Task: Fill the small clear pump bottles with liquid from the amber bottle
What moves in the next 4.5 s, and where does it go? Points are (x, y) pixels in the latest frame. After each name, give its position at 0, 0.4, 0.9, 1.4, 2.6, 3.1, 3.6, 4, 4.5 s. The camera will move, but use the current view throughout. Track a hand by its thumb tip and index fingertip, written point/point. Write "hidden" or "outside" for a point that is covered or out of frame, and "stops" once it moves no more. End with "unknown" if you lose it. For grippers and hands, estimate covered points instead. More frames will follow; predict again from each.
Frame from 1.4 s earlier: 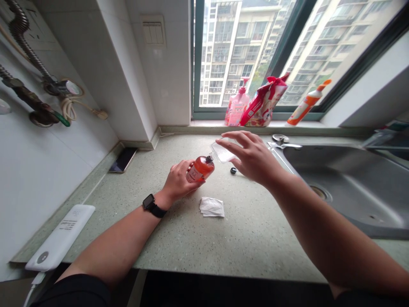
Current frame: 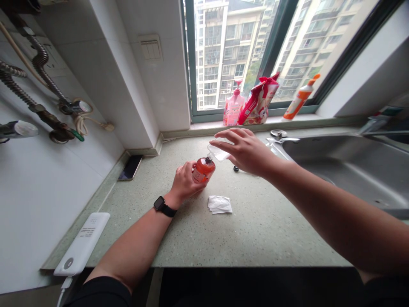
small clear square bottle: (219, 152) (218, 151) (217, 150) (216, 150) (210, 151) (207, 151) stops
right hand: (227, 152)/(209, 145) (226, 152)/(207, 144) (226, 149)/(206, 145) (225, 149)/(205, 146) (217, 149)/(199, 148) (213, 150)/(196, 150) (211, 152)/(194, 152) stops

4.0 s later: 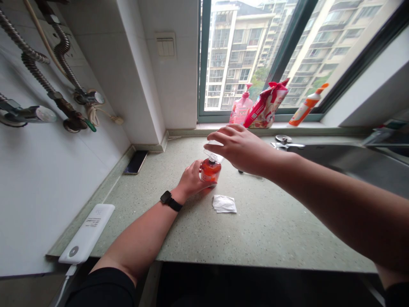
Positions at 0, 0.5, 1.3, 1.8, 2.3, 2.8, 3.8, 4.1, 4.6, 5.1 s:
amber bottle: (210, 171) (210, 171) (210, 171) (210, 171) (211, 171) (210, 171) (211, 171) (210, 171) (206, 169) (194, 159)
small clear square bottle: (215, 150) (214, 150) (213, 151) (212, 151) (215, 151) (213, 150) (218, 151) (223, 152) (231, 158) (227, 171)
left hand: (216, 183)/(207, 165) (216, 183)/(207, 165) (216, 183)/(207, 164) (216, 183)/(207, 165) (216, 183)/(207, 164) (216, 183)/(207, 164) (216, 183)/(208, 164) (217, 183)/(208, 164) (211, 178)/(202, 160) (200, 166)/(186, 149)
right hand: (220, 151)/(204, 151) (219, 151)/(205, 151) (218, 152)/(205, 152) (216, 152)/(205, 152) (218, 151)/(205, 152) (217, 152)/(204, 152) (228, 150)/(204, 147) (230, 155)/(213, 143) (234, 165)/(234, 144) (229, 177)/(227, 163)

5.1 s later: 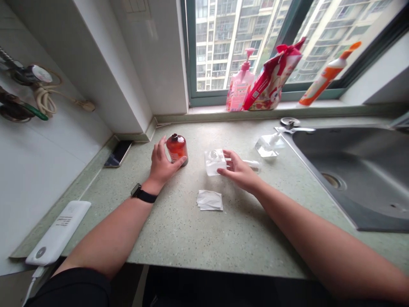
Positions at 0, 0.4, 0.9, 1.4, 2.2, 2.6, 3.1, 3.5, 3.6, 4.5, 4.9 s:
small clear square bottle: (215, 162) (208, 167) (207, 172) stops
white pump head with tube: (253, 165) (253, 165) (254, 163) (254, 162) (229, 139) (230, 139) (219, 151) (211, 159) (211, 159) (209, 162) (209, 164)
left hand: (184, 158)/(167, 138) (204, 181)/(198, 156) (204, 184)/(199, 164) (204, 185)/(200, 164) (204, 186)/(199, 166) (204, 183)/(201, 163) (204, 183)/(201, 162) (204, 181)/(201, 162) (204, 181)/(201, 162) (204, 181)/(200, 164) (205, 182)/(200, 165)
right hand: (216, 170)/(217, 153) (210, 180)/(212, 160) (233, 159)/(234, 146) (250, 168)/(252, 162) (224, 145)/(226, 139) (224, 145)/(226, 141) (215, 158)/(212, 153) (212, 165)/(203, 160) (212, 165)/(203, 161) (205, 170)/(207, 164) (197, 157)/(211, 163)

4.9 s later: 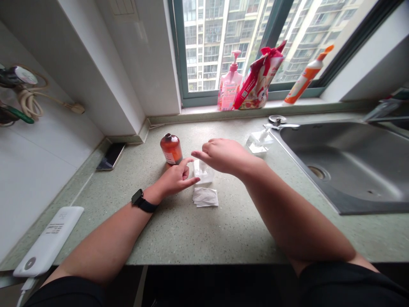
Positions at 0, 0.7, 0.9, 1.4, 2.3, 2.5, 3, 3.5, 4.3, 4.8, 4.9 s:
small clear square bottle: (203, 173) (203, 173) (203, 172) (203, 172) (203, 173) (203, 174) (196, 168) (149, 133) (142, 150) stops
white pump head with tube: (203, 162) (203, 163) (204, 162) (203, 161) (204, 160) (204, 161) (198, 155) (135, 117) (137, 141) stops
left hand: (200, 180)/(195, 164) (200, 180)/(195, 163) (200, 179)/(195, 163) (200, 180)/(195, 163) (199, 180)/(196, 164) (200, 180)/(196, 164) (197, 176)/(187, 161) (150, 141)/(132, 134) (145, 152)/(127, 149) (181, 166)/(171, 175) (188, 171)/(177, 179)
right hand: (191, 155)/(205, 161) (193, 150)/(207, 164) (197, 142)/(208, 156) (193, 148)/(202, 159) (203, 169)/(200, 164) (205, 168)/(198, 165) (195, 162)/(192, 158) (203, 136)/(200, 116) (218, 127)/(219, 117) (265, 108)/(269, 112) (272, 110)/(278, 113)

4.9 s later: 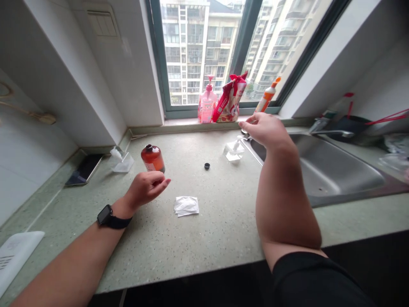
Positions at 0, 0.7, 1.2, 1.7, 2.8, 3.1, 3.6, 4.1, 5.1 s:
small clear square bottle: (233, 152) (231, 152) (207, 155) (177, 179) (179, 179) stops
white pump head with tube: (238, 142) (239, 141) (213, 140) (178, 165) stops
left hand: (168, 181)/(157, 190) (176, 189)/(166, 195) (176, 185)/(173, 181) (180, 187)/(173, 171) stops
right hand: (239, 125)/(245, 127) (234, 148)/(238, 146) (210, 149)/(218, 147) (177, 174)/(183, 172) (177, 175)/(181, 172) (178, 175)/(175, 171) (178, 179)/(173, 161) (180, 179)/(175, 160) (175, 174)/(173, 170)

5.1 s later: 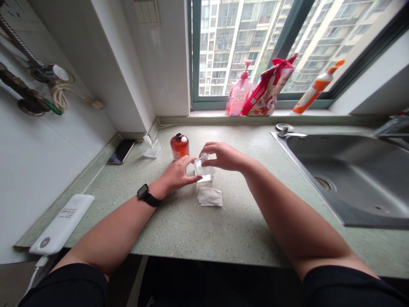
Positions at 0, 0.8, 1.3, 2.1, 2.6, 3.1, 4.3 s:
white pump head with tube: (205, 157) (208, 151) (218, 152) (230, 154) (249, 157) (248, 161) hidden
left hand: (203, 178)/(199, 160) (203, 178)/(200, 160) (202, 178)/(199, 161) (201, 178)/(200, 161) (201, 177)/(199, 161) (201, 176)/(200, 161) (182, 153)/(169, 139)
right hand: (201, 165)/(199, 161) (206, 159)/(199, 147) (218, 158)/(215, 153) (233, 158)/(229, 158) (254, 163)/(248, 160) (251, 168)/(246, 163) (213, 183)/(205, 164)

